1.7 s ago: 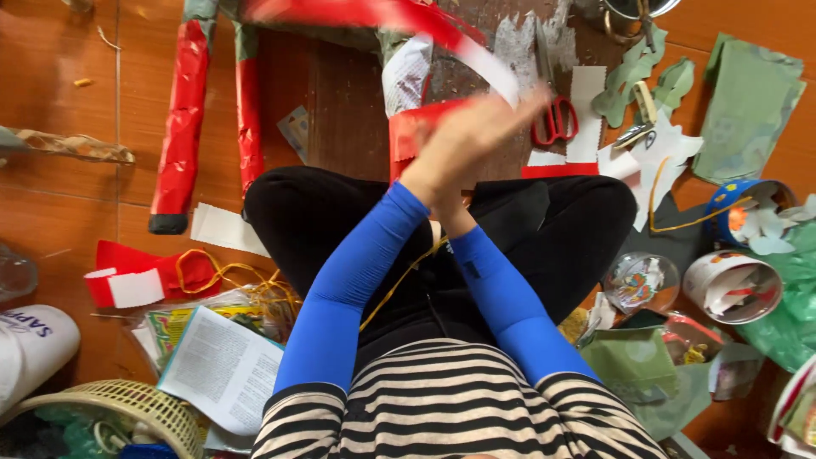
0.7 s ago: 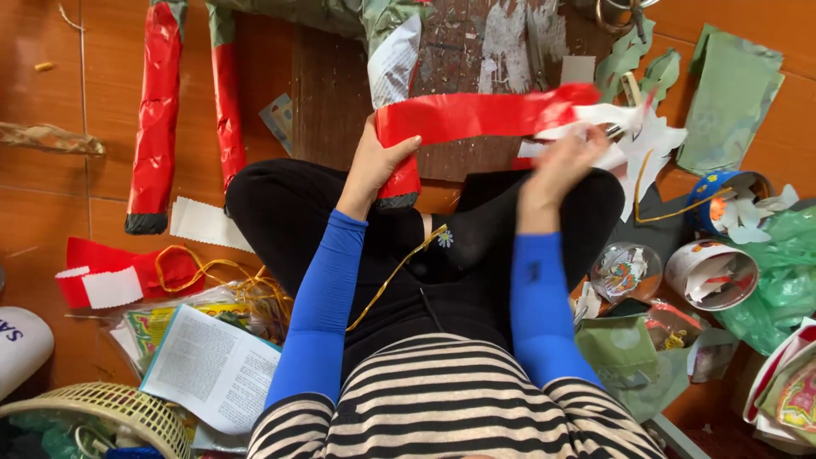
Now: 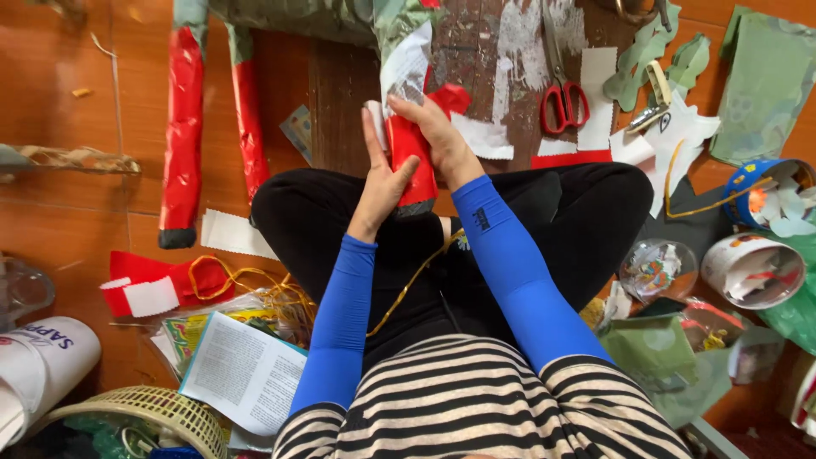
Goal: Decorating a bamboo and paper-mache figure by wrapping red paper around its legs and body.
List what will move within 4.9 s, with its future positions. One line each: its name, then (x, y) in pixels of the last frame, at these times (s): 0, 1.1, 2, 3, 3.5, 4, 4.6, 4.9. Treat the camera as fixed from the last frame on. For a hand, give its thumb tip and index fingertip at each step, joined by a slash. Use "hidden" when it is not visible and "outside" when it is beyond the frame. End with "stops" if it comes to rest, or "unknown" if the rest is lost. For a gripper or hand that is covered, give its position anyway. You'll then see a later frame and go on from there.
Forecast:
bamboo and paper horse figure with red legs: (312, 38) (305, 13) (302, 24) (301, 40) (298, 37) (296, 9) (295, 9) (308, 22)
long red paper strip: (414, 128) (445, 86) (408, 104) (399, 110) (395, 114) (399, 105) (390, 93) (400, 94)
left hand: (418, 154)/(364, 110) (404, 118)/(395, 100) (420, 121)/(384, 93) (425, 132)/(395, 90) (416, 125)/(366, 90) (370, 76)/(369, 55) (340, 84)/(329, 45) (407, 164)/(418, 155)
right hand: (395, 102)/(387, 98) (461, 83)/(471, 74) (442, 98)/(468, 89) (381, 88)/(403, 109) (391, 75)/(395, 94) (391, 69)/(394, 81) (407, 66)/(423, 49) (391, 69)/(431, 32)

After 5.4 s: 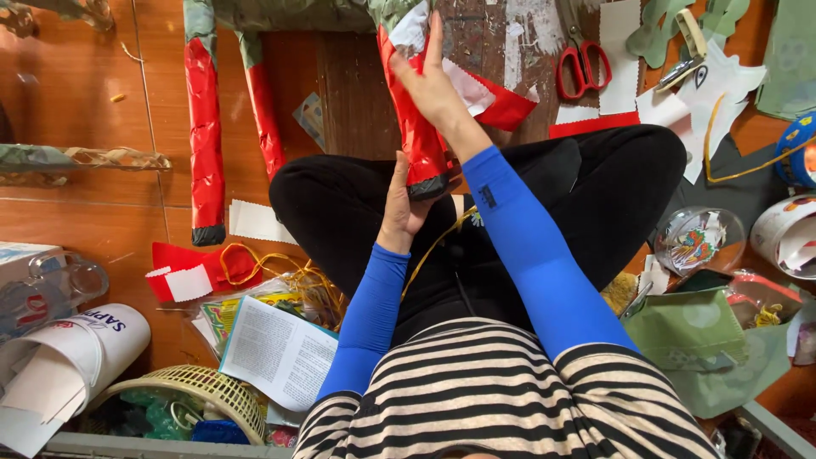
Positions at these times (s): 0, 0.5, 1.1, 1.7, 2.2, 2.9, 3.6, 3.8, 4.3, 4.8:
bamboo and paper horse figure with red legs: (331, 32) (407, 80) (215, 245) outside outside outside stops
short red paper strip with white back: (491, 99) (486, 84) (487, 182) (487, 182) (487, 182) (461, 122) (450, 126) (421, 200) (351, 259) (364, 224)
left hand: (398, 153)/(436, 144) (376, 146)/(397, 125) (301, 133)/(288, 89) (241, 257)/(224, 212) (230, 284)/(201, 220) (384, 206)/(392, 187) (384, 197)/(394, 186) (391, 203)/(428, 207) (290, 250)/(303, 212) (332, 197)/(369, 190)
right hand: (394, 62)/(437, 13) (450, 94)/(450, 78) (382, 132)/(381, 92) (319, 264)/(344, 148) (408, 197)/(402, 125) (467, 134)/(489, 94) (464, 127)/(470, 107) (424, 195)/(421, 175) (417, 258)/(403, 217) (402, 263)/(375, 259)

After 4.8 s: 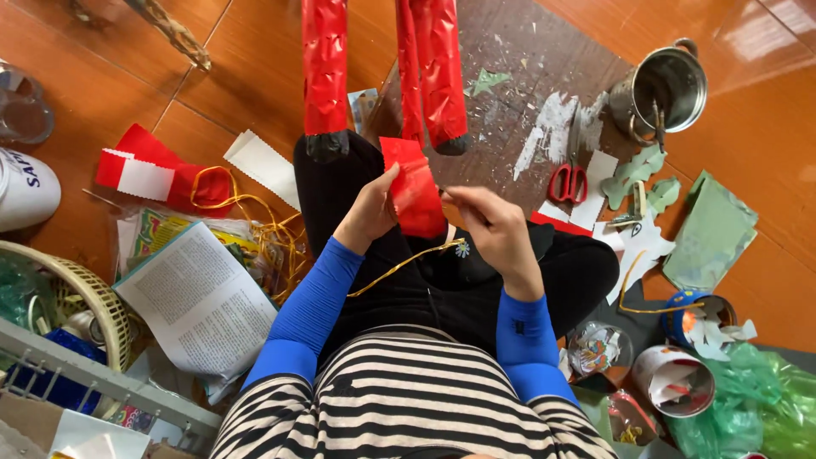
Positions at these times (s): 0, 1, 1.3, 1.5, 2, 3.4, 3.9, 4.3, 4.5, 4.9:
bamboo and paper horse figure with red legs: (408, 57) (408, 57) (408, 57) (408, 57) (408, 57) outside outside outside outside outside
short red paper strip with white back: (413, 187) (403, 191) (402, 152) outside outside outside outside outside outside outside
left hand: (395, 157)/(421, 172) (353, 150)/(374, 137) (333, 85)/(346, 83) (308, 25)/(308, 24) outside outside outside outside outside outside
right hand: (460, 209)/(450, 190) (425, 234)/(428, 205) (453, 200)/(448, 150) outside outside outside outside outside outside outside

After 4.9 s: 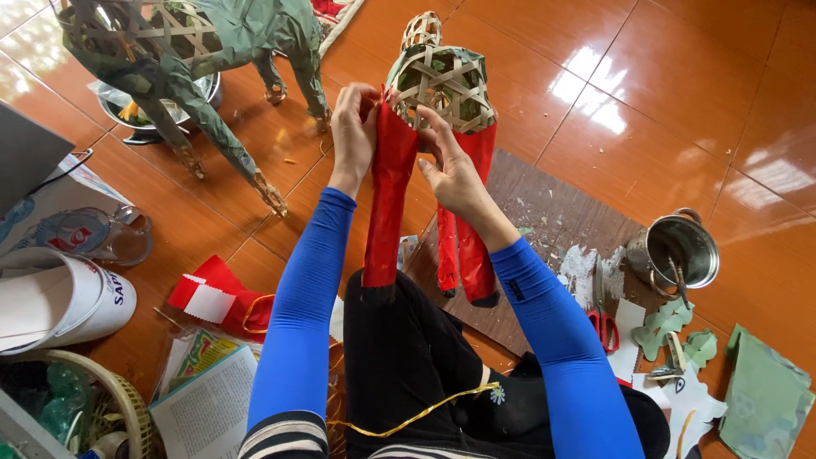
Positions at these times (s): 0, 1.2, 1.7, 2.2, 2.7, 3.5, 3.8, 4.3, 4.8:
bamboo and paper horse figure with red legs: (437, 128) (443, 180) (493, 187) stops
bunch of red and white paper strips: (217, 298) (217, 298) (217, 298) (217, 298) (217, 298) (217, 298) (217, 298) (217, 298) (201, 351)
left hand: (379, 100)/(375, 91) (398, 285)/(376, 230) (394, 347)/(411, 320) (488, 350)/(492, 340) (476, 345)/(480, 340) (288, 336)/(287, 322) (284, 328)/(277, 316) (283, 314)/(268, 306) (201, 341)/(148, 354)
right hand: (419, 160)/(421, 100) (463, 286)/(492, 239) (552, 363)/(556, 358) (653, 387)/(652, 379) (612, 388)/(609, 383) (601, 372)/(602, 372) (602, 366)/(603, 367) (610, 373)/(611, 375) (605, 383)/(610, 388)

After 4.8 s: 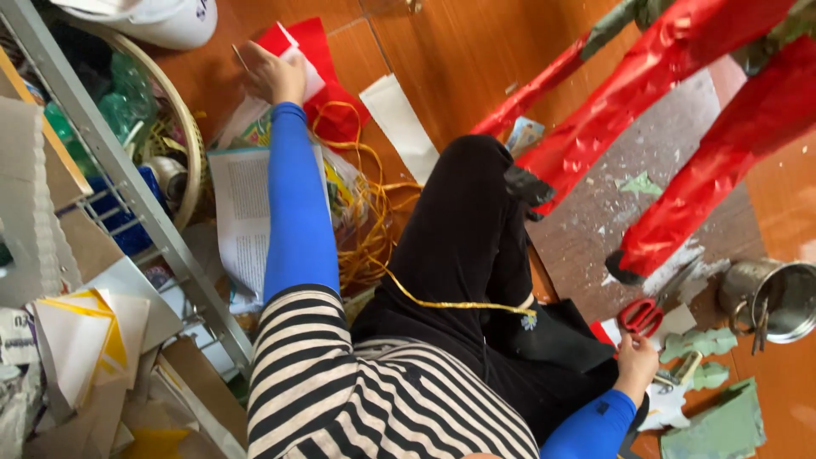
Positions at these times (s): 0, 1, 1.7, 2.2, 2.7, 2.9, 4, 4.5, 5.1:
bunch of red and white paper strips: (296, 64) outside (660, 333) (658, 296) (676, 297) (684, 300) (706, 296) stops
wide red paper strip with zigzag edge: hidden hidden hidden (648, 264) (651, 259) (650, 257) (607, 243) (592, 240) (608, 243)
thin glue stick brush: (761, 325) (761, 325) hidden hidden hidden outside (730, 295) (640, 332) (775, 296)
left hand: (297, 53)/(247, 37) (347, 38)/(335, 20) (631, 301)/(647, 282) (599, 286)/(605, 264) (604, 265)/(611, 256) (611, 265)/(613, 255) (571, 254)/(569, 251) (560, 248)/(557, 247) (572, 257)/(566, 256)
right hand: (627, 332)/(627, 337) (633, 324)/(636, 316) (652, 324)/(660, 326) (786, 381)/(802, 381) unknown

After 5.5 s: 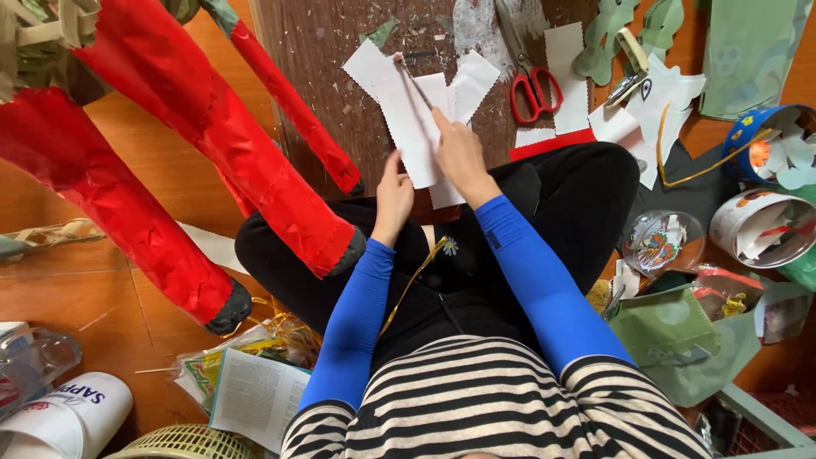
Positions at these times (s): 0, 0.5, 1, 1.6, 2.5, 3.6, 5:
bamboo and paper horse figure with red legs: (121, 96) (121, 96) (121, 96) (121, 96) (121, 96) outside (113, 85)
wide red paper strip with zigzag edge: (411, 121) (410, 118) (388, 117) (231, 111) outside outside (71, 64)
thin glue stick brush: (417, 87) (599, 3) (599, 3) (599, 3) (599, 3) (599, 3) hidden
left hand: (404, 183)/(400, 153) (408, 186)/(421, 166) (411, 164)/(409, 165) (83, 292)/(78, 304) outside outside (408, 148)/(419, 152)
right hand: (443, 138)/(431, 112) (467, 90)/(469, 64) (555, 45)/(526, 40) (329, 87)/(331, 74) outside outside (429, 139)/(427, 134)

